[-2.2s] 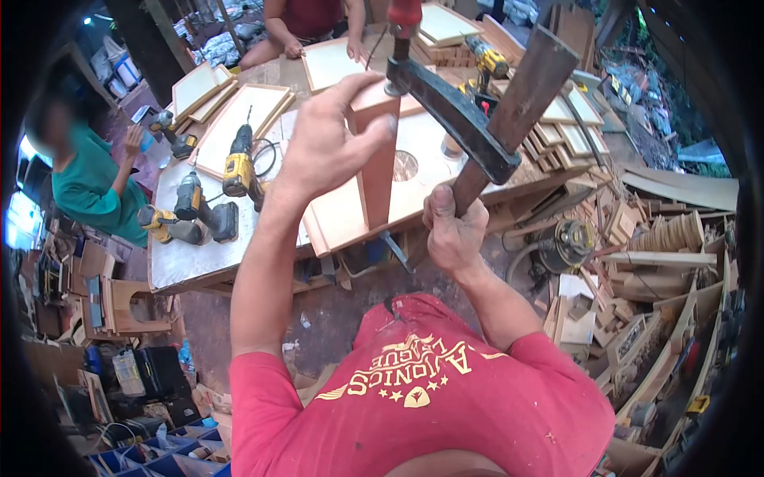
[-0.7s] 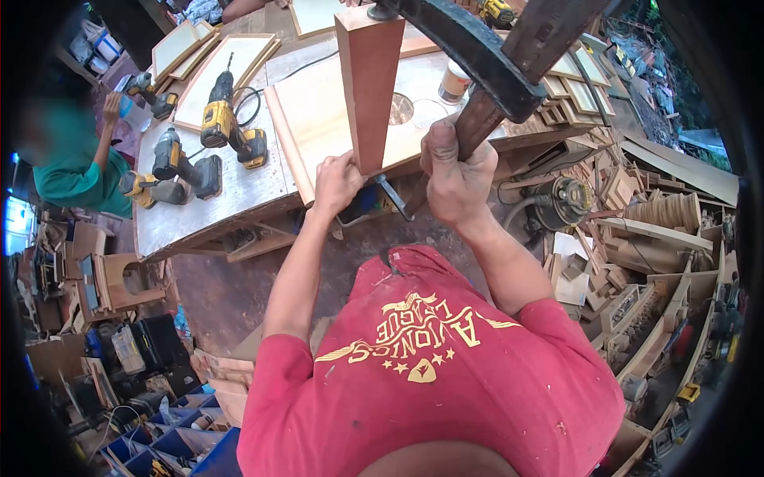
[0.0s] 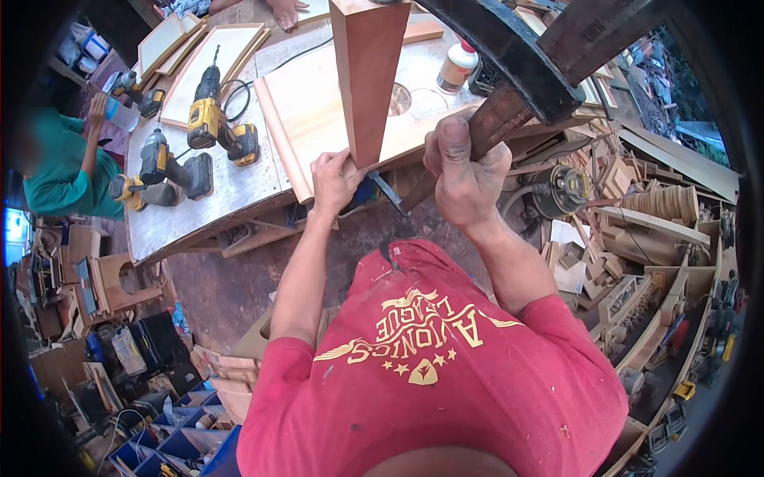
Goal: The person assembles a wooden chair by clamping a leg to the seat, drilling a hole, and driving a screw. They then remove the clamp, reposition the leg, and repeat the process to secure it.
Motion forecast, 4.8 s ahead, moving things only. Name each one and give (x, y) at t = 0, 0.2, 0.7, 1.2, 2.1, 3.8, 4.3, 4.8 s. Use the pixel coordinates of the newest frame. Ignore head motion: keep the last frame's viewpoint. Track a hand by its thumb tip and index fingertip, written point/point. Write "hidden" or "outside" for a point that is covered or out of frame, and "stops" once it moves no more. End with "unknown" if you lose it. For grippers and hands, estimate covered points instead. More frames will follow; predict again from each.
metal bar clamp with red handle: (525, 86) (526, 88) (533, 96) (535, 101) (524, 90) hidden hidden (532, 98)
left hand: (364, 171)/(353, 152) (364, 170)/(353, 150) (360, 174)/(339, 141) (358, 172)/(347, 152) (371, 170)/(355, 144) unknown

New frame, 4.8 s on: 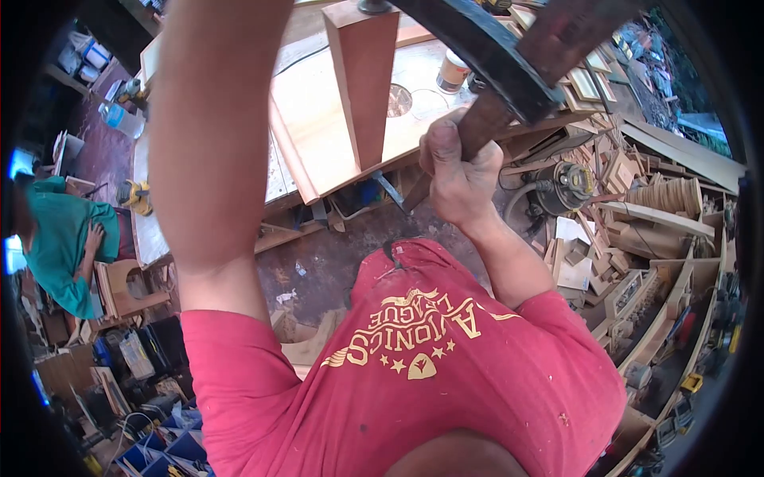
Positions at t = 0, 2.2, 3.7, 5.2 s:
metal bar clamp with red handle: (516, 89) (517, 90) (578, 134) outside
tapered wooden chair leg: (364, 86) (364, 86) (413, 87) outside
wooden seat panel with oval cutout: (337, 117) (337, 117) (337, 134) (359, 54)
right hand: (436, 125)/(433, 140) (437, 126)/(423, 138) (427, 180)/(434, 203) outside

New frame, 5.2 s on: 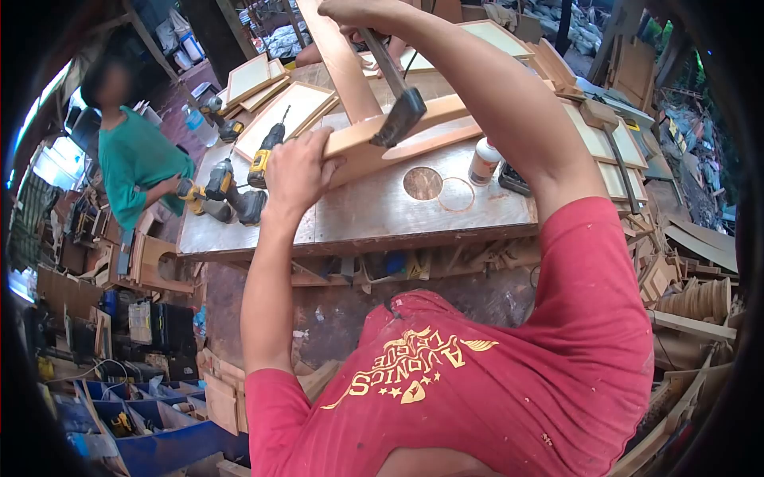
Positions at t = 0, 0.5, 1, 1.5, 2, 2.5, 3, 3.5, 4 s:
metal bar clamp with red handle: (384, 62) (380, 72) (365, 66) (362, 58) (387, 71) (512, 112) (503, 183) (510, 193) (490, 212)
tapered wooden chair leg: (341, 62) (347, 55) (342, 63) (335, 56) (337, 75) (340, 116) (370, 153) (339, 178) (339, 178)
wooden seat panel with oval cutout: (376, 143) (381, 133) (371, 132) (368, 127) (378, 137) (348, 197) (359, 176) (342, 192) (342, 192)
left hand: (341, 160)/(329, 133) (335, 138)/(321, 113) (350, 115)/(331, 90) (344, 108)/(329, 88) (352, 167)/(342, 141) (383, 264)/(391, 232) (367, 238)/(379, 213) (375, 262)/(359, 241) (382, 240)/(354, 208)
right hand: (316, 6)/(329, 12) (342, 26)/(342, 31) (333, 19)/(329, 23) (331, 14)/(328, 18) (371, 65)/(364, 48) (446, 263)/(445, 236) (405, 256)/(400, 249) (401, 255)/(400, 245) (397, 250)/(400, 211)

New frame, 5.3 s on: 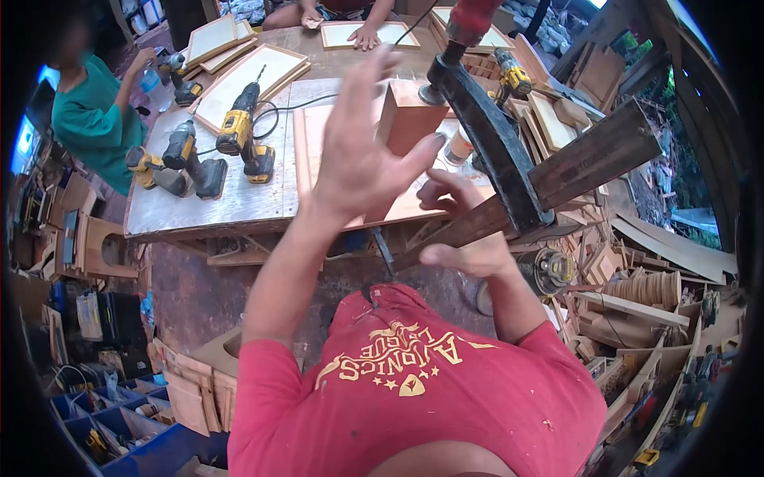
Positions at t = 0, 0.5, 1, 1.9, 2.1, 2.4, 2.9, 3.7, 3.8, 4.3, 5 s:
metal bar clamp with red handle: (516, 200) (516, 201) (519, 195) (521, 197) (515, 188) (516, 191) (512, 185) (550, 193) (550, 193) (536, 195) (523, 191)
tapered wooden chair leg: (409, 125) (409, 125) (409, 125) (409, 125) (409, 125) (409, 125) (409, 125) (394, 139) (393, 140) (385, 147) (394, 146)
left hand: (433, 141)/(394, 58) (490, 229)/(408, 132) (513, 210)/(466, 116) (507, 212)/(462, 116) (505, 209)/(457, 111) (505, 213)/(459, 117) (506, 202)/(454, 111) (384, 223)/(381, 223) (386, 224)/(381, 224) (377, 220)/(382, 219) (355, 215)/(380, 217)
right hand: (425, 265)/(431, 172) outside outside outside outside outside outside unknown

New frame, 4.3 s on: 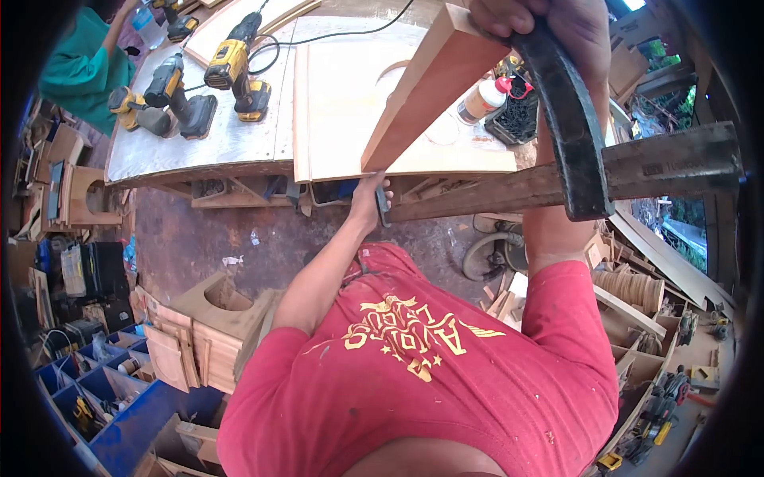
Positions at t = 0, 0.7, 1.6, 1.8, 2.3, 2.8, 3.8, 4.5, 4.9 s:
metal bar clamp with red handle: (567, 179) (554, 171) (547, 183) (549, 189) (543, 188) (543, 187) (552, 191) (562, 207) (582, 236)
tapered wooden chair leg: (427, 89) (433, 89) (437, 101) (441, 99) (445, 100) (445, 101) (432, 92) (417, 88) (431, 90)
left hand: (378, 171)/(383, 171) (355, 163)/(381, 168) (356, 162)/(383, 169) (357, 161)/(384, 168) (358, 162)/(384, 167) (357, 162)/(382, 167) (371, 174)/(380, 174) (381, 175)/(379, 174) (379, 175)/(380, 175)
right hand: outside outside outside outside outside outside outside outside (510, 78)/(466, 38)

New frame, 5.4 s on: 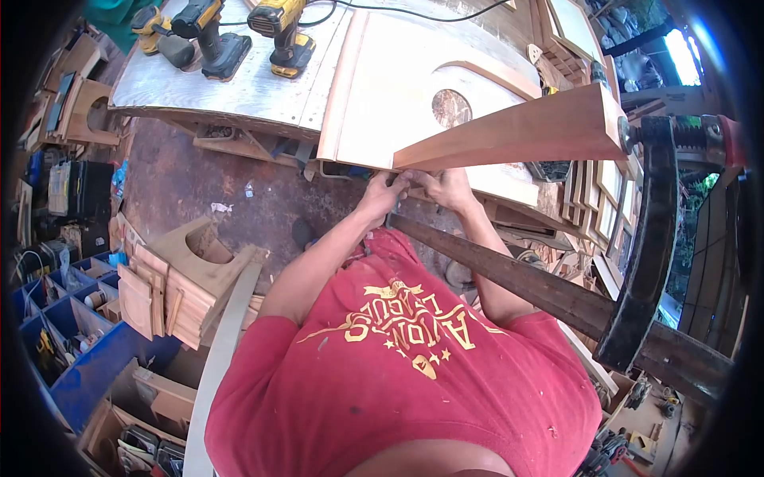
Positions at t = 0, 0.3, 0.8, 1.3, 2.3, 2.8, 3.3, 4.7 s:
metal bar clamp with red handle: (591, 312) (592, 309) (586, 306) (588, 307) (590, 294) (589, 297) (590, 283) (586, 253)

